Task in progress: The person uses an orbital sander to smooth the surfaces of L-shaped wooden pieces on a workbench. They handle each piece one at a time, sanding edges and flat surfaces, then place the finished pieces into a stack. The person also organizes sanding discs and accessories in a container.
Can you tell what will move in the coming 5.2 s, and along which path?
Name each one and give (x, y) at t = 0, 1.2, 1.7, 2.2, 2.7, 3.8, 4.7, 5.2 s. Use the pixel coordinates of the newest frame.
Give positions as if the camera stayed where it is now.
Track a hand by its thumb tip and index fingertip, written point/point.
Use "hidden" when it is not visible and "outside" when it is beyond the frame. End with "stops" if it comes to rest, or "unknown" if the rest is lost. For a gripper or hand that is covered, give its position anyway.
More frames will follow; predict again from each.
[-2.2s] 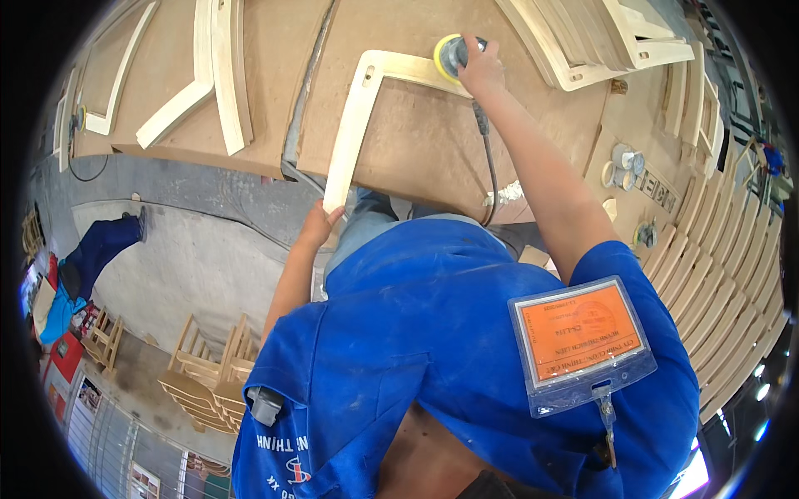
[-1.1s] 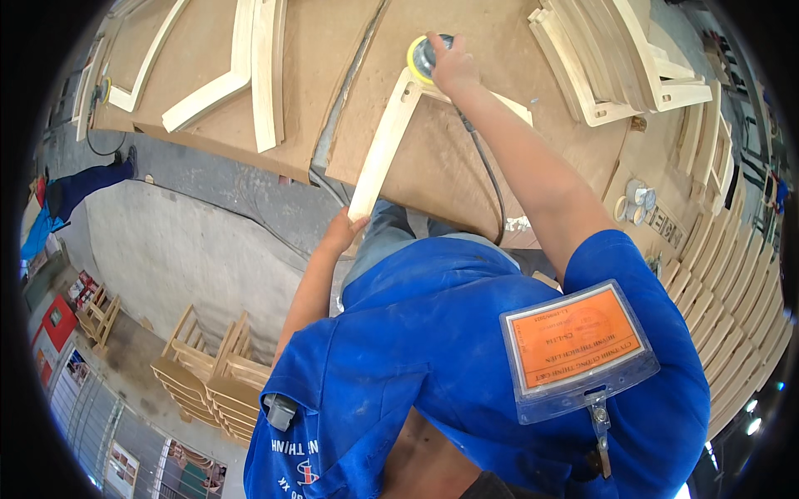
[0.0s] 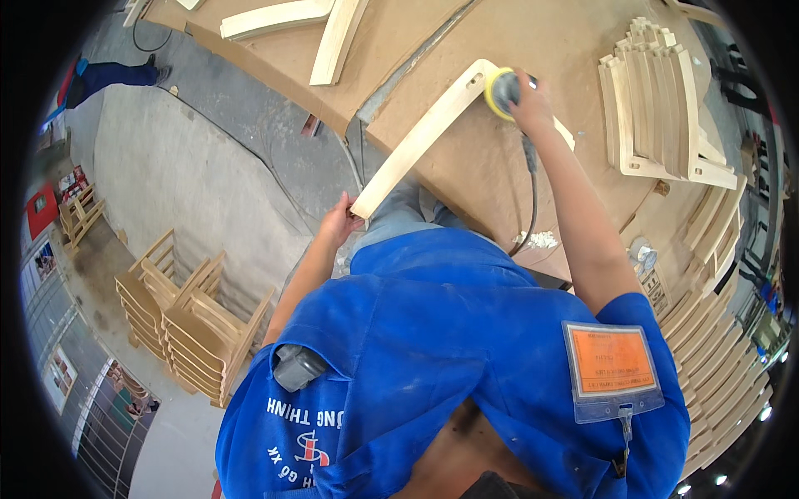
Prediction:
orbital sander with yellow pad: (506, 92) (565, 172) (551, 144) (527, 133) (521, 137) (524, 202) (545, 147) (557, 141)
L-shaped wooden piece: (447, 107) (510, 157) (541, 258) (530, 254) (518, 249) (446, 174) (474, 170) (478, 171)
left hand: (343, 193)/(361, 200) (402, 185)/(411, 157) (489, 265)/(483, 236) (544, 234)/(527, 215) (543, 211)/(534, 186) (372, 70)/(341, 78) (350, 123)/(329, 109) (353, 139)/(345, 122)
right hand: (515, 104)/(516, 70) (566, 185)/(589, 157) (553, 155)/(550, 123) (538, 139)/(528, 108) (531, 150)/(524, 115) (538, 222)/(549, 158) (547, 164)/(557, 135) (560, 156)/(570, 126)

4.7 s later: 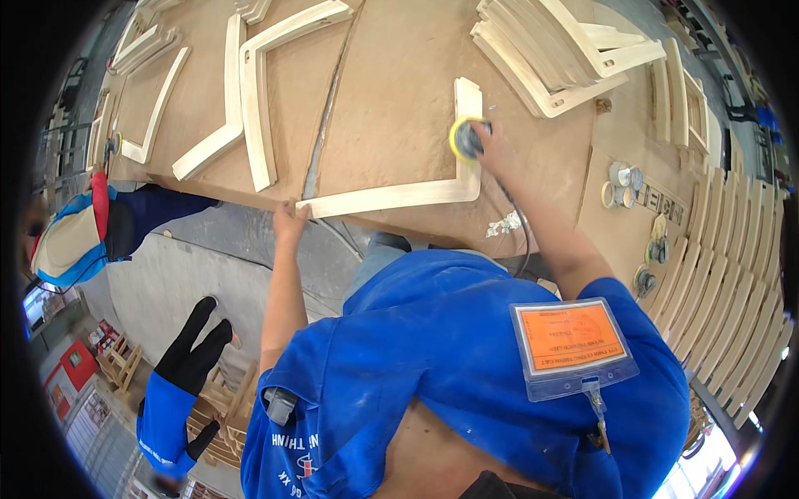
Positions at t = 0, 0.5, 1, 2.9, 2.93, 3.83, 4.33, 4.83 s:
orbital sander with yellow pad: (468, 138) (473, 128) (394, 200) (467, 124) (467, 127) (543, 195) (518, 185) (509, 181)
L-shaped wooden piece: (427, 192) (428, 192) (439, 192) (424, 195) (425, 192) (436, 191) (396, 103) (257, 101)
left hand: (306, 205)/(286, 202) (314, 217)/(303, 206) (307, 211)/(304, 208) (348, 220)/(343, 195) (349, 218)/(344, 193) (356, 224)/(348, 199) (355, 225)/(352, 218) (260, 162)/(282, 160)
right hand: (479, 152)/(471, 122) (488, 138)/(479, 107) (414, 210)/(386, 201) (474, 130)/(457, 102) (473, 135)/(455, 108) (536, 198)/(544, 169) (513, 194)/(523, 163) (505, 196)/(516, 163)

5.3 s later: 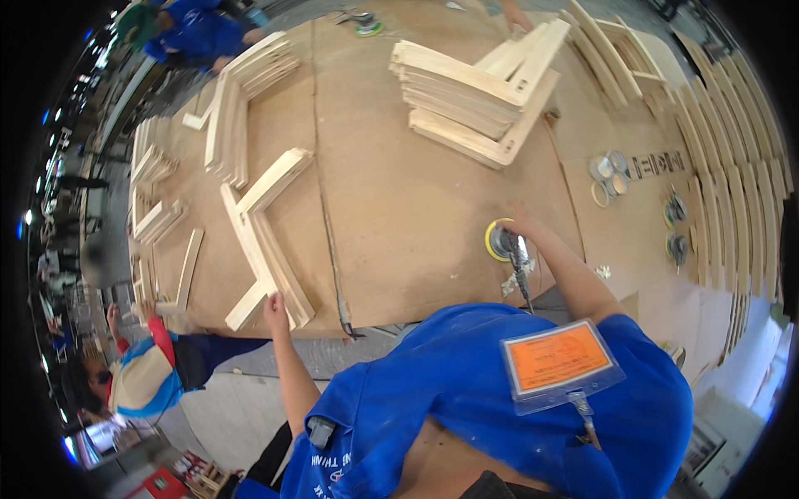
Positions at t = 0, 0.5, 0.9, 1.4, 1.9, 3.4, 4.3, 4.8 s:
orbital sander with yellow pad: (503, 241) (503, 242) (503, 242) (503, 242) (503, 242) (409, 182) (452, 262) (388, 319)
L-shaped wooden piece: (522, 130) (520, 127) (520, 144) (518, 195) (437, 268) (431, 279) (422, 283) (431, 277)
left hand: (278, 293)/(279, 295) (368, 370)/(360, 367) (384, 369)/(377, 365) (352, 302)/(355, 296) (309, 339)/(316, 322) (355, 337)/(362, 336) (355, 332)/(362, 333) (345, 336)/(363, 333)
right hand: (501, 226)/(510, 202) (482, 155)/(482, 142) (467, 200)/(470, 175) (521, 201)/(468, 191) (477, 207)/(461, 202) (423, 181)/(403, 164) (466, 265)/(442, 254) (401, 323)/(379, 329)

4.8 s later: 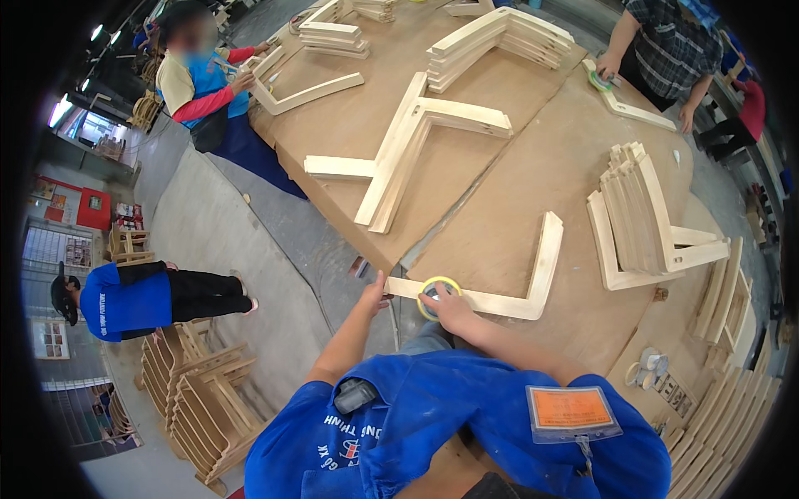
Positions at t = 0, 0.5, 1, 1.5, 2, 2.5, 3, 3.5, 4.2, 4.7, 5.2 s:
orbital sander with yellow pad: (438, 298) (405, 292) (514, 300) (529, 301) (530, 327) (518, 260) (566, 232) (519, 270) (572, 310) (543, 261) (439, 262)
L-shaped wooden piece: (493, 303) (492, 305) (481, 301) (485, 298) (483, 284) (513, 308) (510, 302) (518, 306) (463, 277) (452, 271) (429, 291)
left hand: (381, 272)/(392, 283) (372, 266)/(393, 286) (398, 276)/(395, 278) (391, 272)/(390, 275) (418, 223)/(407, 206) (479, 303)/(487, 282) (481, 302)/(492, 283) (489, 305)/(494, 280) (395, 347)/(412, 323) (386, 325)/(406, 334) (358, 313)/(402, 329)
right hand: (442, 310)/(422, 297) (410, 305)/(388, 295) (520, 312)/(509, 288) (529, 312)/(531, 285) (527, 330)/(538, 299) (519, 261)/(510, 236) (568, 233)/(567, 211) (515, 274)/(508, 249) (566, 313)/(587, 290) (548, 262)/(554, 233) (456, 264)/(438, 243)

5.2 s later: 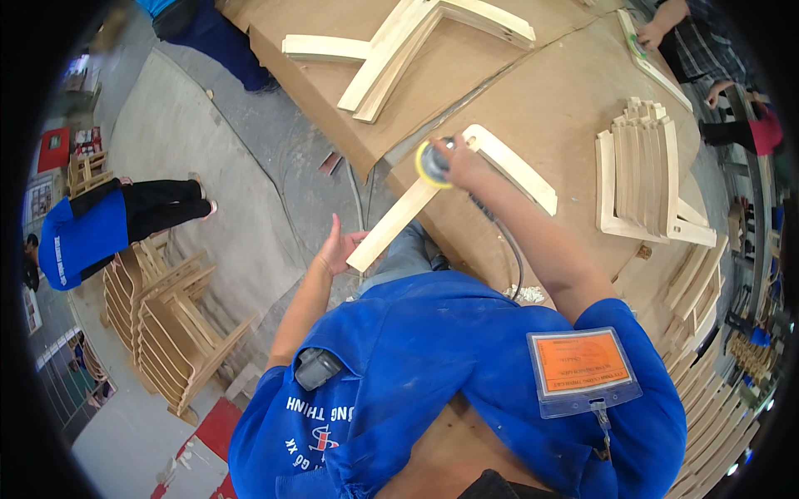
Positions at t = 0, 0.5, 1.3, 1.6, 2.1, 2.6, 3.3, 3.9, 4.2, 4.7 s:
orbital sander with yellow pad: (437, 162) (390, 221) (563, 247) (565, 279) (561, 271) stops
L-shaped wooden piece: (418, 195) (444, 169) (461, 153) (534, 197) (482, 142) (410, 14) stops
L-shaped wooden piece: (627, 228) (627, 228) (627, 228) (627, 228) (627, 228) (627, 228) (631, 231) (629, 225) (611, 232) (577, 177)
left hand: (331, 214)/(380, 235) (336, 214)/(375, 237) (391, 219)/(367, 209) (404, 205)/(378, 191) (392, 206)/(369, 204) (359, 85)/(349, 92) (351, 168)/(345, 147) (313, 250)/(306, 232) (335, 239)/(326, 220) (425, 215)/(422, 197)
right hand: (450, 168)/(432, 142) (401, 232)/(373, 218) (559, 250)/(582, 227) (555, 282)/(578, 264) (547, 272)/(570, 254) (545, 273)/(569, 257) (590, 221)/(613, 215) (593, 209)/(603, 198) (575, 212)/(582, 205) (563, 205)/(577, 195)

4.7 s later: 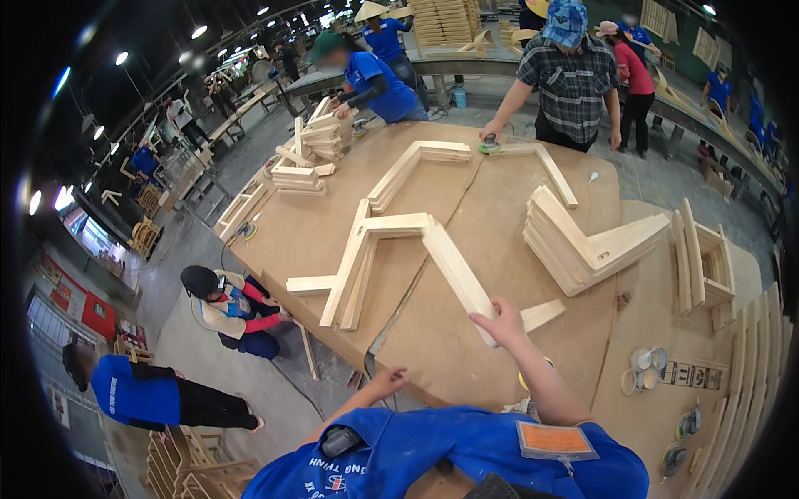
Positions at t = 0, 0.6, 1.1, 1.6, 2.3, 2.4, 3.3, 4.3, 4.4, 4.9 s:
orbital sander with yellow pad: (534, 374) (534, 374) (533, 370) (484, 352) (489, 302) (491, 320) (403, 364) (378, 376) stops
L-shaped wooden piece: (472, 293) (464, 348) (453, 372) (451, 378) (454, 380) (454, 379) (464, 370) (459, 372) stops
left hand: (407, 380)/(404, 371) (345, 347)/(360, 342) (351, 367)/(365, 370) (361, 375)/(371, 380) (366, 381)/(367, 385) (367, 381)/(367, 385) (353, 366)/(378, 381) stops
right hand: (474, 317)/(491, 306) (525, 312)/(502, 312) (530, 382)/(545, 354) (492, 369)/(485, 346) (498, 313)/(492, 296) (500, 333)/(492, 315) (422, 380)/(402, 372) (394, 392)/(371, 387) stops

